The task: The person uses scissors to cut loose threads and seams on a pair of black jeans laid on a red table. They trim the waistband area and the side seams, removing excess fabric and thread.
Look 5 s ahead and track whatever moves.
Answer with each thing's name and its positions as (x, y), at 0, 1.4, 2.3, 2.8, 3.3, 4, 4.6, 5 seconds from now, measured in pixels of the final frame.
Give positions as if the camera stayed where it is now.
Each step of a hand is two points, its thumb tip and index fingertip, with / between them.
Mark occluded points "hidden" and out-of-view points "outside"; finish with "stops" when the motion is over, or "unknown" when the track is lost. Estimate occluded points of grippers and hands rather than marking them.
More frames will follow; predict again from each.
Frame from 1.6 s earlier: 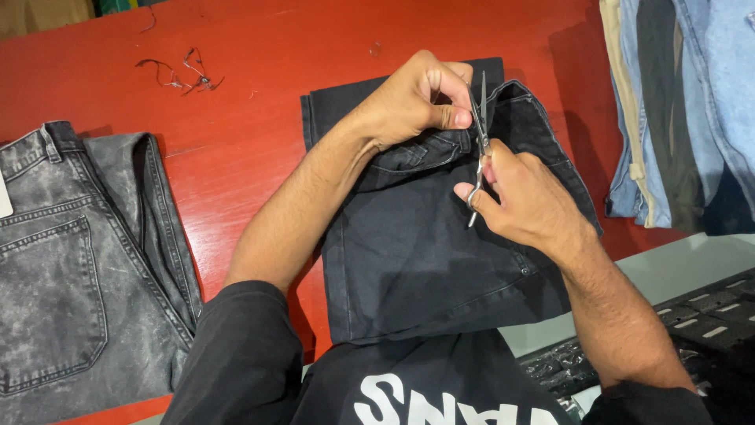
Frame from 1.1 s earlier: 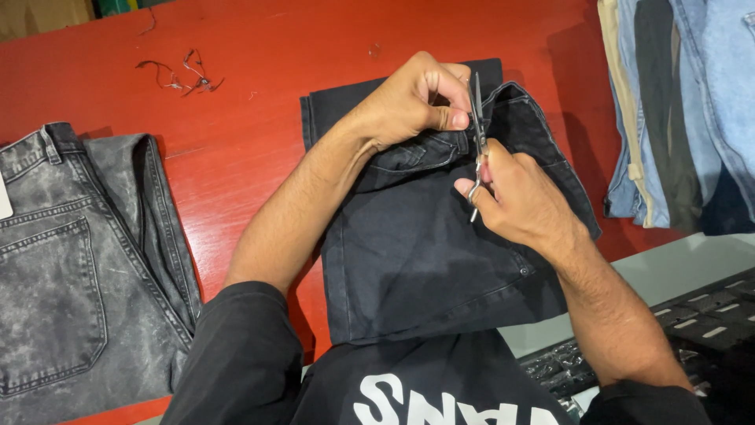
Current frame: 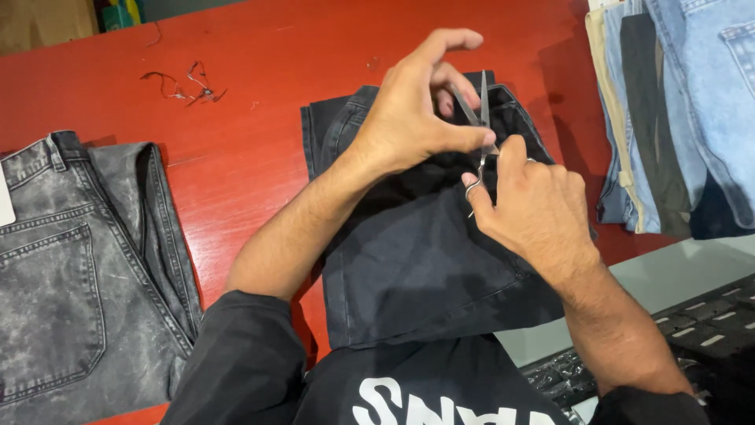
silver metal scissors: (487, 141) (524, 101) (544, 114) (538, 118) (480, 174) (490, 170) (494, 177) (544, 177)
left hand: (493, 143)/(482, 48) (452, 129)/(483, 100) (452, 118)/(453, 122) (472, 125)/(461, 137) (469, 127)/(479, 136) (475, 127)/(466, 144) (463, 141)/(478, 141) (480, 134)/(483, 136)
right hand: (471, 181)/(515, 168) (466, 133)/(499, 136) (470, 124)/(513, 141) (482, 142)/(506, 155) (456, 187)/(488, 197) (464, 184)/(498, 194) (447, 205)/(489, 212) (482, 196)/(482, 182)

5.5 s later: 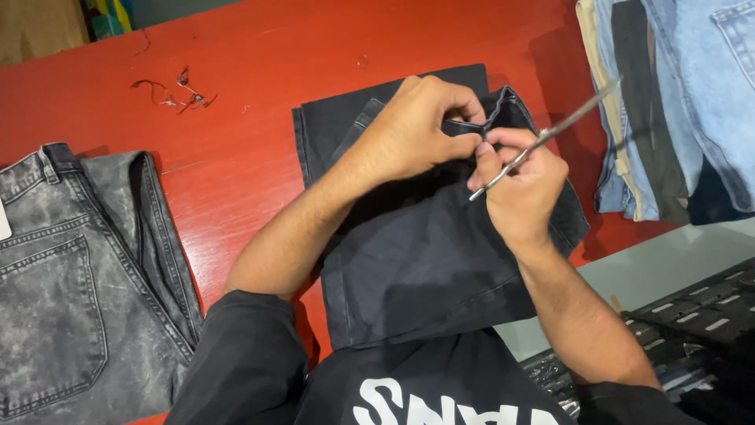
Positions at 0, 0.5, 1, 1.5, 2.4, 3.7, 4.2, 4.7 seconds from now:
silver metal scissors: (544, 137) (537, 124) (522, 151) (492, 181) (496, 179) (499, 215) (495, 202) (489, 79)
left hand: (477, 140)/(475, 137) (470, 150)/(469, 154) (481, 152)/(488, 158) (475, 150)/(497, 161) (478, 151)/(470, 167) (458, 112)/(472, 122) (415, 89)/(454, 95) (414, 106)/(394, 105)
right hand: (482, 141)/(483, 142) (484, 146)/(488, 147) (475, 175)/(491, 182) (471, 200)/(503, 200) (468, 191)/(502, 201) (486, 247)/(485, 236) (494, 239)/(484, 232) (413, 92)/(414, 77)

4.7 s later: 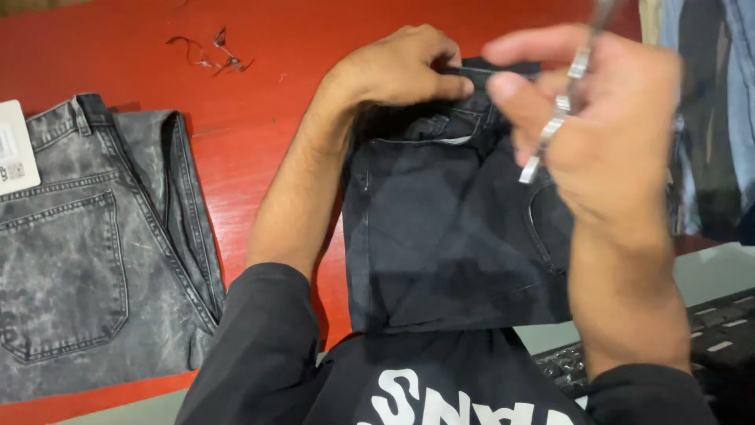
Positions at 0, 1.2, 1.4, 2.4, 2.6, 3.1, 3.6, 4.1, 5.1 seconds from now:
silver metal scissors: (580, 65) (529, 172) (528, 173) (531, 177) (527, 175) (529, 174) (522, 192) (522, 182) (527, 183)
black jeans: (466, 198) (481, 199) (482, 199) stops
left hand: (469, 90)/(447, 88) (504, 98)/(468, 74) (504, 97)/(469, 77) (506, 94)/(471, 71) (508, 95)/(473, 73) (506, 97)/(474, 73) (506, 96)/(474, 71) (511, 97)/(478, 73) (521, 104)/(478, 79)
right hand: (490, 72)/(493, 56) (498, 202)/(545, 198) (498, 201)/(544, 195) (499, 202)/(548, 203) (498, 201)/(546, 202) (503, 195)/(546, 200) (498, 216)/(538, 210) (490, 213)/(528, 209) (498, 207)/(530, 212)

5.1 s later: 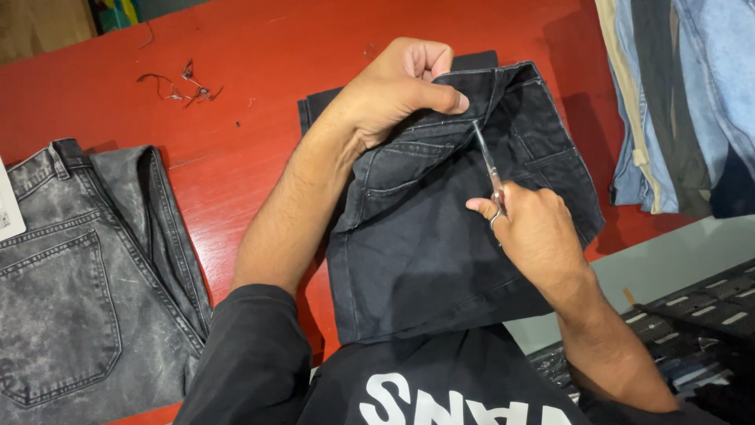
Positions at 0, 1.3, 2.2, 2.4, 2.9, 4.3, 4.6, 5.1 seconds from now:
silver metal scissors: (495, 178) (489, 193) (493, 193) (495, 191) (481, 215) (496, 202) (497, 207) (520, 178)
left hand: (468, 105)/(422, 86) (474, 117)/(447, 111) (477, 117)/(452, 112) (478, 117)/(452, 111) (477, 113)/(452, 107) (478, 115)/(458, 113) (432, 138)/(394, 137) (503, 160)/(488, 151)
right hand: (470, 205)/(503, 206) (472, 215)/(514, 215) (475, 209)/(516, 211) (479, 203)/(520, 215) (470, 223)/(505, 230) (474, 223)/(513, 215) (477, 236)/(511, 227) (507, 188)/(535, 192)

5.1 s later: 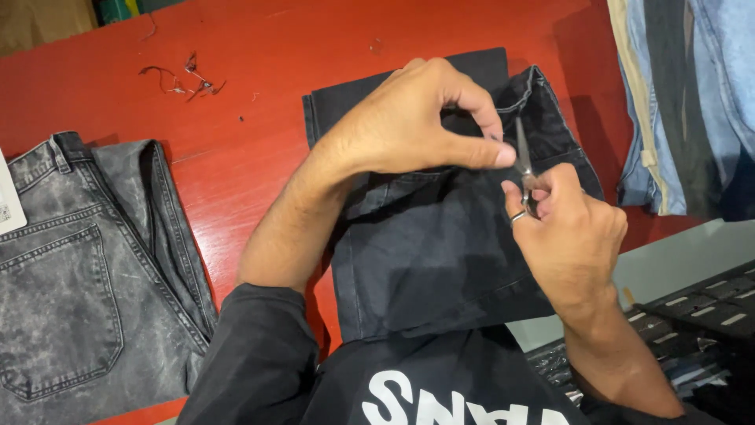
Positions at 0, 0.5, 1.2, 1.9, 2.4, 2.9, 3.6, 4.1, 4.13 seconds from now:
silver metal scissors: (527, 177) (541, 177) (536, 140) (646, 98) (550, 142) (536, 140) (594, 128) (549, 155) (547, 154)
left hand: (513, 160)/(497, 150) (385, 14)/(372, 17) (473, 130)/(453, 132) (475, 133)/(445, 135) (486, 124)/(451, 129) (486, 129)/(460, 136) (495, 123)/(460, 131) (498, 127)/(486, 145) (498, 127)/(488, 144)
right hand: (513, 187)/(542, 191) (523, 195)/(554, 195) (481, 139)/(493, 136) (569, 118)/(557, 112) (495, 148)/(508, 137) (502, 143)/(506, 148) (522, 139)/(527, 143) (488, 162)/(498, 164) (490, 164)/(498, 166)

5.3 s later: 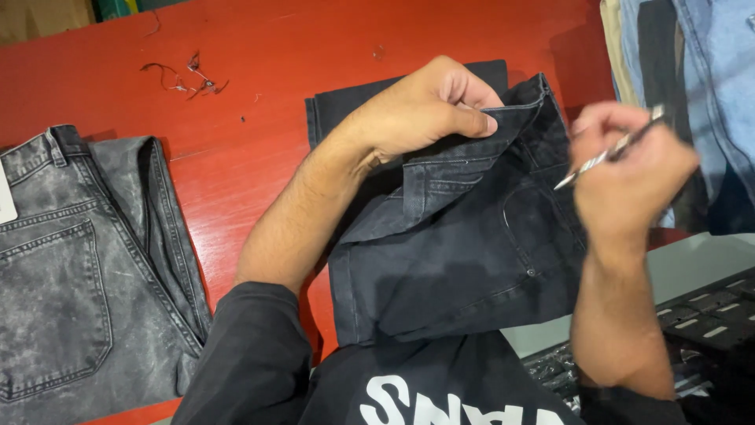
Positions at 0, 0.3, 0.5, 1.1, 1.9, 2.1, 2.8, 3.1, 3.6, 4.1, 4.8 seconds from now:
silver metal scissors: (625, 142) (612, 141) (569, 152) (624, 125) (516, 221) (520, 229) (514, 231) (514, 231) (514, 228) (511, 228) (509, 224)
left hand: (494, 128)/(503, 141) (493, 127)/(486, 143) (494, 128)/(490, 146) (497, 135)/(480, 151) (493, 127)/(514, 105) (490, 155)/(526, 103) (486, 179)/(537, 116) (486, 180)/(537, 117) (483, 179)/(536, 117) stops
right hand: (593, 114)/(575, 120) (534, 138)/(542, 141) (506, 150)/(519, 152) (560, 140)/(546, 140) (475, 262)/(499, 219) (481, 266)/(513, 235) (476, 268)/(510, 239) (475, 267)/(508, 239) (480, 262)/(508, 239) (472, 262)/(505, 238) (473, 256)/(504, 234)

